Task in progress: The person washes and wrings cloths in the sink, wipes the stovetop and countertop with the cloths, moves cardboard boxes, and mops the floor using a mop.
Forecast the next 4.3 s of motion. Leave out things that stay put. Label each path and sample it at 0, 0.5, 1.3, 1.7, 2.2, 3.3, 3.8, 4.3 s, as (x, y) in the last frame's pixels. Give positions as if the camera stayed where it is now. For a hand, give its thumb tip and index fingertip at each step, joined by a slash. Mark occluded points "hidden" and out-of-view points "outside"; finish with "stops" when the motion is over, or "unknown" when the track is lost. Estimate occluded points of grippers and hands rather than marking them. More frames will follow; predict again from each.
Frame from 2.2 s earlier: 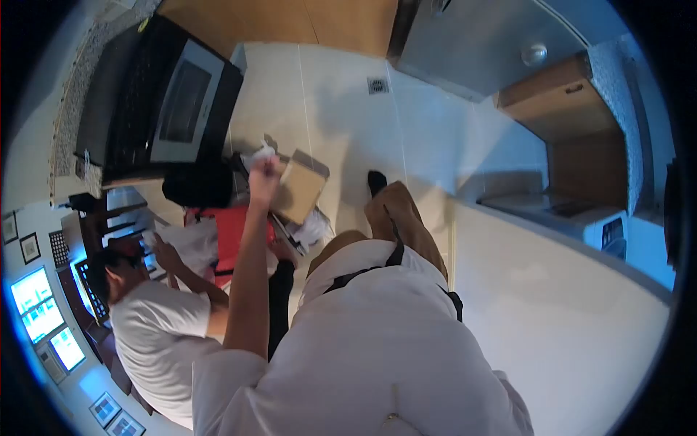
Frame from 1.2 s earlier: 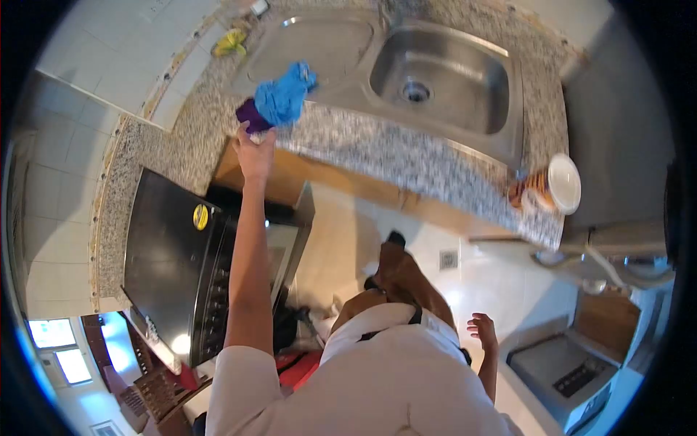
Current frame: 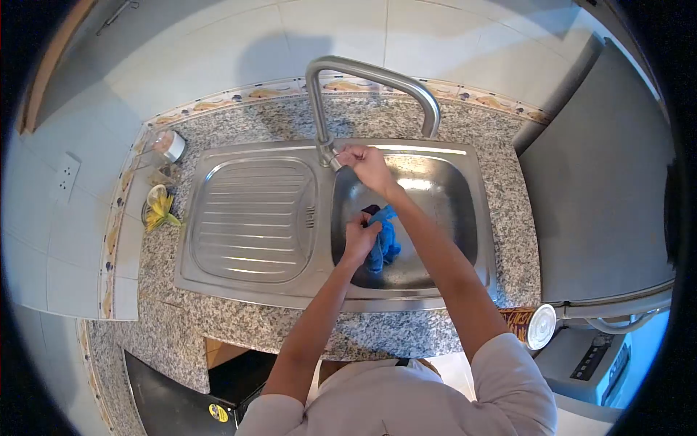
blue and purple cloths: (380, 237) (401, 224) (398, 232) (399, 223) (395, 242) (394, 235) (404, 227) (406, 225)
left hand: (380, 222)/(375, 222) (408, 186)/(407, 187) (388, 184)/(398, 192) (383, 191)/(392, 200) (396, 221)/(390, 221) (381, 194)/(386, 208) (419, 193)/(409, 197) (421, 195)/(412, 198)
right hand: (341, 155)/(341, 154) (404, 176)/(403, 175) (392, 188)/(402, 187) (408, 185)/(408, 192) (390, 203)/(392, 185) (393, 201)/(400, 204) (350, 154)/(349, 151) (344, 142)/(342, 138)

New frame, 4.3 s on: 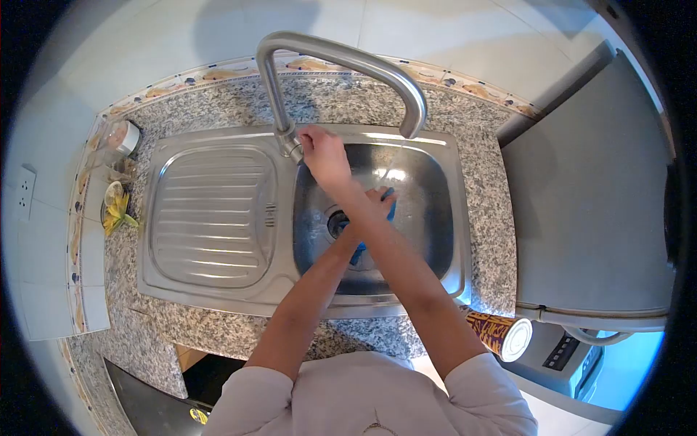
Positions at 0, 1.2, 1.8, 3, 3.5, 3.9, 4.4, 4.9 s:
blue and purple cloths: (376, 221) (370, 204) (383, 206) (361, 212) (374, 218) (365, 212) (359, 206) (339, 218)
left hand: (393, 191)/(383, 193) (369, 185)/(363, 192) (389, 181)/(378, 181) (340, 200)/(336, 203) (357, 174)/(365, 180) (358, 173)/(367, 184) (348, 182)/(357, 188) (334, 184)/(327, 197)
right hand: (306, 134)/(304, 128) (305, 142)/(310, 142) (308, 138)/(310, 134) (303, 134)/(307, 133) (337, 155)/(341, 150) (380, 187)/(371, 190) (341, 193)/(349, 193) (365, 192)/(366, 194)

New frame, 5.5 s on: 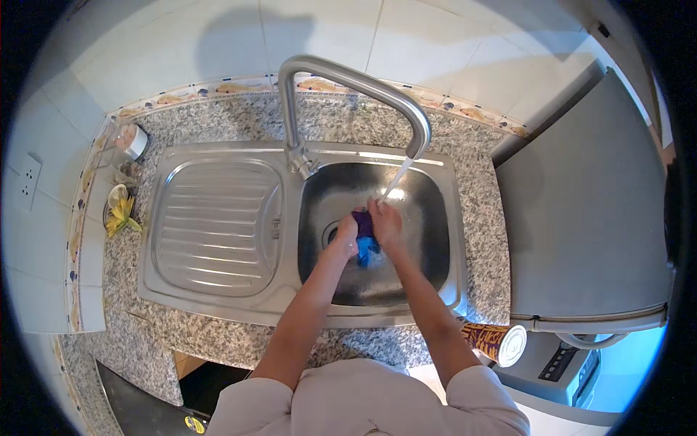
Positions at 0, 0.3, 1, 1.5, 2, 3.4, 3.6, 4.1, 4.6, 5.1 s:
blue and purple cloths: (365, 237) (369, 234) (364, 224) (370, 225) (363, 226) (365, 224) (377, 236) (368, 218) (376, 225) (363, 229)
left hand: (357, 204)/(367, 207) (369, 199)/(377, 212) (344, 190)/(361, 199) (368, 198)/(374, 207) (362, 198)/(374, 202) (356, 199)/(363, 203) (387, 231)/(380, 221) (365, 195)/(370, 199) (376, 208)/(367, 205) (359, 205)/(355, 208)
right hand: (366, 205)/(370, 212) (378, 208)/(372, 210) (373, 203)/(377, 209) (382, 213)/(380, 206) (361, 206)/(365, 204) (390, 209)/(389, 200) (393, 205)/(369, 209) (375, 194)/(380, 204) (401, 206)/(387, 207) (375, 205)/(377, 211)

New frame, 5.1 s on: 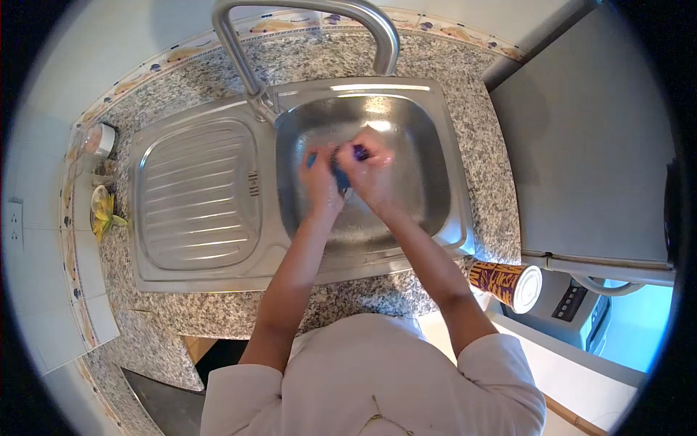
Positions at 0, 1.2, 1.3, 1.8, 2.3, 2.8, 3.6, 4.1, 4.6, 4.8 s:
blue and purple cloths: (342, 168) (375, 170) (382, 149) (386, 145) (383, 147) (323, 193) (379, 217) (339, 261) (350, 262) (357, 261)
left hand: (335, 142)/(331, 146) (397, 139)/(385, 151) (383, 110)/(381, 130) (395, 119)/(406, 119) (387, 97)/(382, 107) (334, 166)/(345, 176) (286, 100)/(276, 98) (288, 104)/(283, 95) (364, 135)/(377, 138) (361, 135)/(375, 138)
right hand: (351, 139)/(355, 146) (395, 128)/(361, 136) (399, 111)/(375, 115) (380, 143)/(382, 135) (404, 130)/(386, 129) (320, 212)/(327, 202) (388, 187)/(393, 198) (332, 232)/(346, 241) (348, 232)/(359, 238) (356, 232)/(366, 237)

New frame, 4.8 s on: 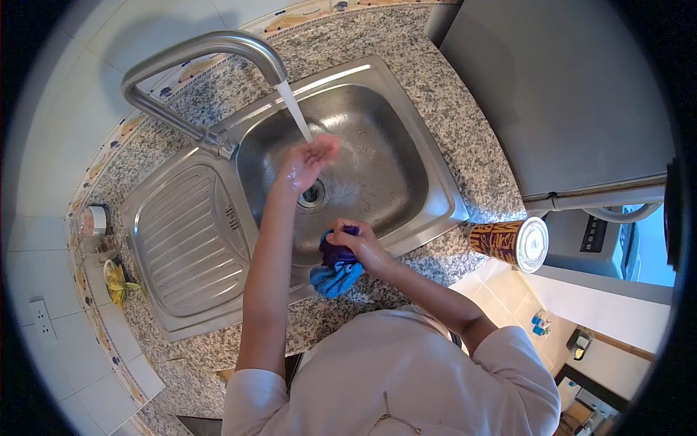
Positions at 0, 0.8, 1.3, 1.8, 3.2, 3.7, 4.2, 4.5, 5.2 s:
blue and purple cloths: (338, 265) (315, 199) (329, 184) (316, 144) (310, 160) (306, 171) (337, 161) (340, 164) (344, 163)
left hand: (311, 139)/(327, 136) (236, 148)/(238, 140) (264, 159)/(269, 155) (316, 123)/(302, 121) (288, 132)/(285, 132) (283, 154)/(304, 148) (324, 140)/(320, 147) (329, 144)/(323, 149) (331, 158)/(326, 159)
right hand: (329, 236)/(340, 239) (318, 165)/(320, 174) (340, 151)/(339, 157) (323, 115)/(308, 123) (326, 137)/(326, 135) (285, 152)/(291, 144) (217, 143)/(209, 131) (232, 143)/(225, 126) (248, 131)/(242, 121)

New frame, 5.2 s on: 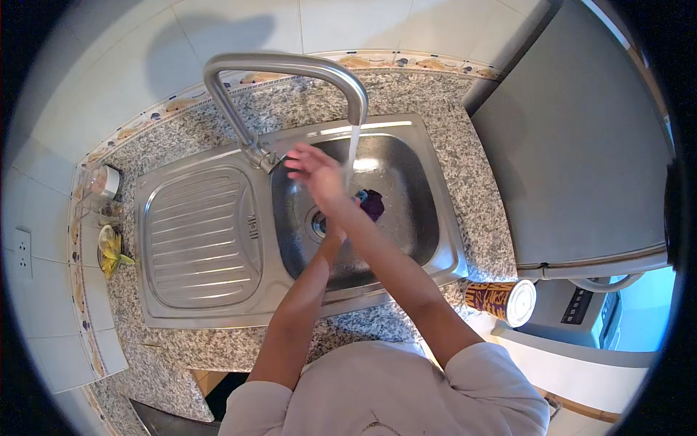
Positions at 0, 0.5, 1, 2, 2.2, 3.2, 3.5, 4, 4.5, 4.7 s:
blue and purple cloths: (368, 205) (359, 211) (351, 211) (334, 206) (348, 221) (348, 203) (337, 206) (350, 216) (332, 197) (348, 200)
left hand: (359, 197)/(352, 197) (350, 197)/(345, 201) (331, 184)/(336, 192) (320, 180)/(334, 186) (330, 179)/(344, 187) (338, 164)/(354, 175) (317, 174)/(332, 185) (333, 203)/(333, 193) (332, 165)/(322, 174) (346, 172)/(340, 181)
right hand: (301, 153)/(296, 142) (402, 156)/(394, 152) (364, 186)/(358, 189) (323, 198)/(328, 194) (340, 185)/(347, 186) (367, 183)/(362, 190) (356, 171)/(340, 178) (271, 175)/(265, 138) (337, 183)/(350, 161) (354, 181)/(339, 187)

